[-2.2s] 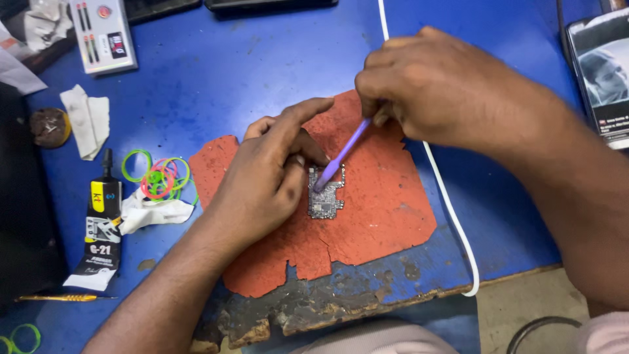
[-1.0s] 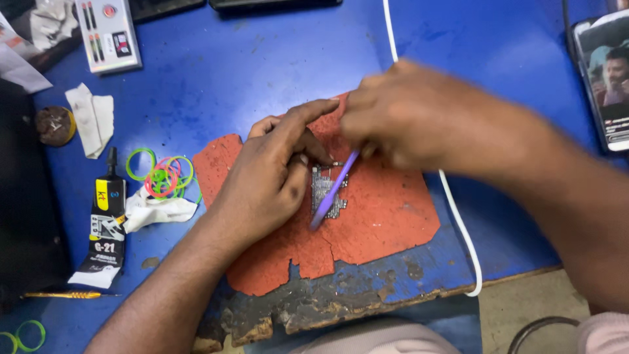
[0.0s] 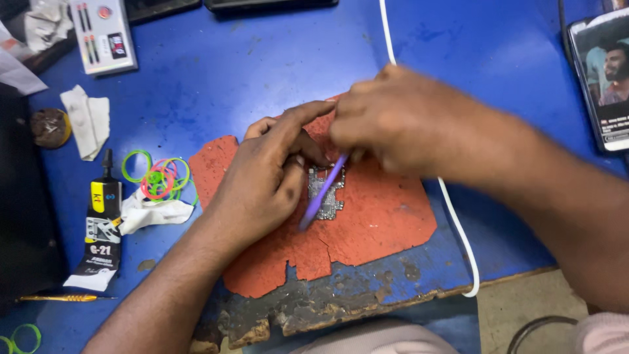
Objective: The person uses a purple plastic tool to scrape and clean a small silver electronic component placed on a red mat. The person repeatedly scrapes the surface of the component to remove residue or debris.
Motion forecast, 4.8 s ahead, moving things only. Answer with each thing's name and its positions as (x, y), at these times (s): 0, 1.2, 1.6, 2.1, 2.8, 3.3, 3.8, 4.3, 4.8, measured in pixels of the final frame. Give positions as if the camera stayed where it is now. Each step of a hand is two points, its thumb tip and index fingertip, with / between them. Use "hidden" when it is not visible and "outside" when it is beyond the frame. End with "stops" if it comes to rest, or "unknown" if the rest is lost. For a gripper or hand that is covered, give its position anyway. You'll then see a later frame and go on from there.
purple plastic toothbrush: (327, 185) (321, 181) (330, 169) (334, 174) (346, 192) (353, 157) (341, 183) (341, 156) (341, 189)
left hand: (289, 164)/(329, 102) (290, 163)/(327, 98) (290, 162)/(325, 101) (291, 164)/(328, 104) (301, 161)/(340, 120) (292, 156)/(325, 115) (294, 155)/(331, 114) (288, 158)/(322, 110) (293, 156)/(327, 108)
right hand: (367, 152)/(354, 150) (360, 144)/(349, 145) (381, 142)/(357, 138) (390, 145)/(370, 141) (396, 155)/(377, 157) (395, 112)/(376, 114) (394, 146)/(365, 149) (387, 112)/(367, 118) (393, 153)/(371, 154)

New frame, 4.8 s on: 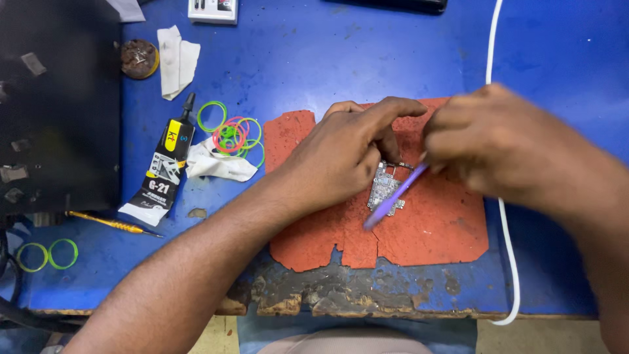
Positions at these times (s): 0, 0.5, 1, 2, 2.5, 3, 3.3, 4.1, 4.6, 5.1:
purple plastic toothbrush: (400, 191) (423, 170) (400, 198) (394, 181) (395, 168) (413, 153) (414, 160) (409, 164) (394, 187) (413, 163)
right hand: (463, 169)/(443, 165) (478, 142)/(464, 136) (461, 171)/(446, 169) (456, 173)/(438, 159) (456, 147)/(436, 143) (470, 126)/(457, 121) (473, 136)/(455, 130) (464, 136)/(449, 136) (459, 170)/(441, 158) (460, 136)/(450, 130)

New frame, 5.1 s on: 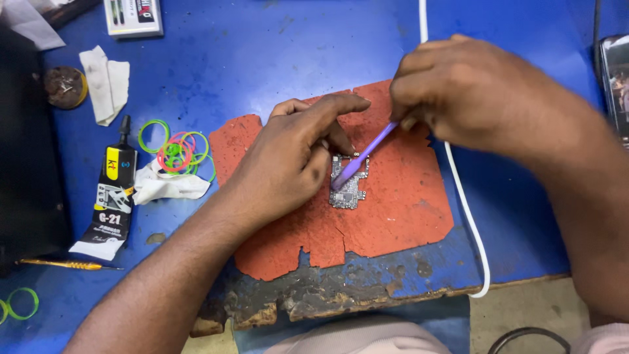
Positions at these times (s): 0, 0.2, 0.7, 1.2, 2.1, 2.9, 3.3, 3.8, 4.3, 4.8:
purple plastic toothbrush: (368, 151) (355, 173) (364, 153) (359, 168) (353, 179) (366, 146) (366, 145) (349, 181) (375, 150) (356, 187)
right hand: (409, 117)/(398, 113) (413, 147)/(392, 142) (415, 121)/(398, 117) (422, 139)/(395, 135) (408, 149)/(393, 141) (411, 115)/(402, 108) (410, 114)/(397, 108) (403, 147)/(386, 142) (426, 111)/(413, 109) (413, 156)/(393, 150)

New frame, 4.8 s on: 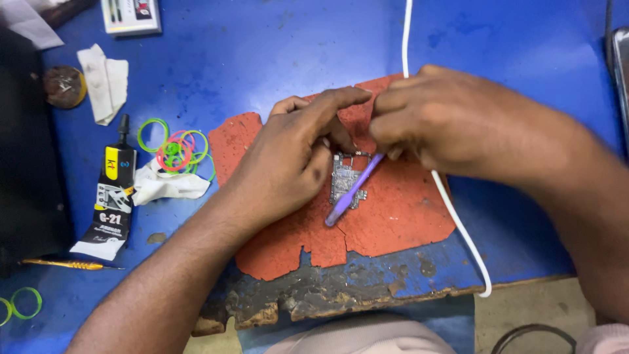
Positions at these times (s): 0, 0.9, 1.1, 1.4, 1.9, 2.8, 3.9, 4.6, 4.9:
purple plastic toothbrush: (358, 185) (371, 164) (379, 154) (373, 164) (364, 163) (364, 146) (351, 185) (369, 173) (362, 182)
right hand: (417, 154)/(396, 147) (414, 125)/(409, 123) (429, 115)/(417, 116) (416, 127)/(411, 123) (413, 123)/(401, 123) (408, 113)/(401, 111) (401, 145)/(384, 146) (417, 141)/(403, 138) (420, 150)/(404, 145)

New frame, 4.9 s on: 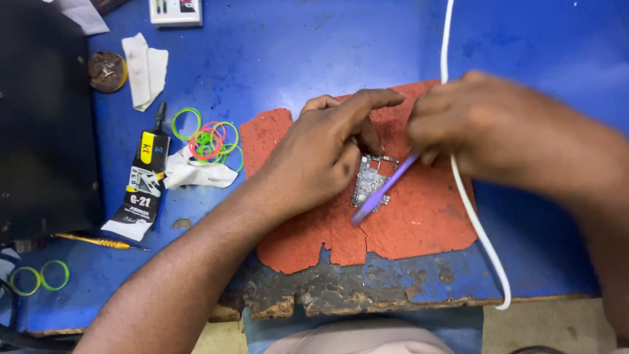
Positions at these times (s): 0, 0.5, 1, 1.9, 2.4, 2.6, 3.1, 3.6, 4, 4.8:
purple plastic toothbrush: (386, 186) (398, 167) (397, 169) (382, 170) (382, 165) (398, 146) (375, 179) (390, 154) (377, 175) (399, 158)
right hand: (448, 159)/(432, 153) (440, 136)/(436, 135) (442, 141)/(437, 135) (440, 145)/(406, 133) (445, 153)/(416, 138) (457, 109)/(436, 109) (437, 152)/(422, 147) (446, 130)/(429, 124) (444, 146)/(425, 143) (452, 127)/(440, 127)

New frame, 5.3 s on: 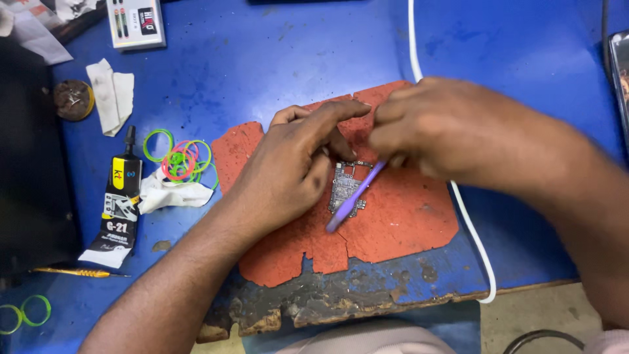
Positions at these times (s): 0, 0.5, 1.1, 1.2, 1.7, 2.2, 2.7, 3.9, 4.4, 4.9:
purple plastic toothbrush: (359, 192) (376, 156) (375, 162) (367, 169) (358, 172) (347, 180) (363, 153) (363, 175) (355, 184) (365, 173)
right hand: (419, 166)/(387, 157) (422, 121)/(414, 119) (424, 125)/(415, 125) (428, 134)/(399, 129) (422, 138)/(396, 130) (409, 151)/(390, 146) (410, 122)/(408, 122) (422, 148)/(396, 138) (417, 169)/(391, 153) (418, 148)/(399, 139)

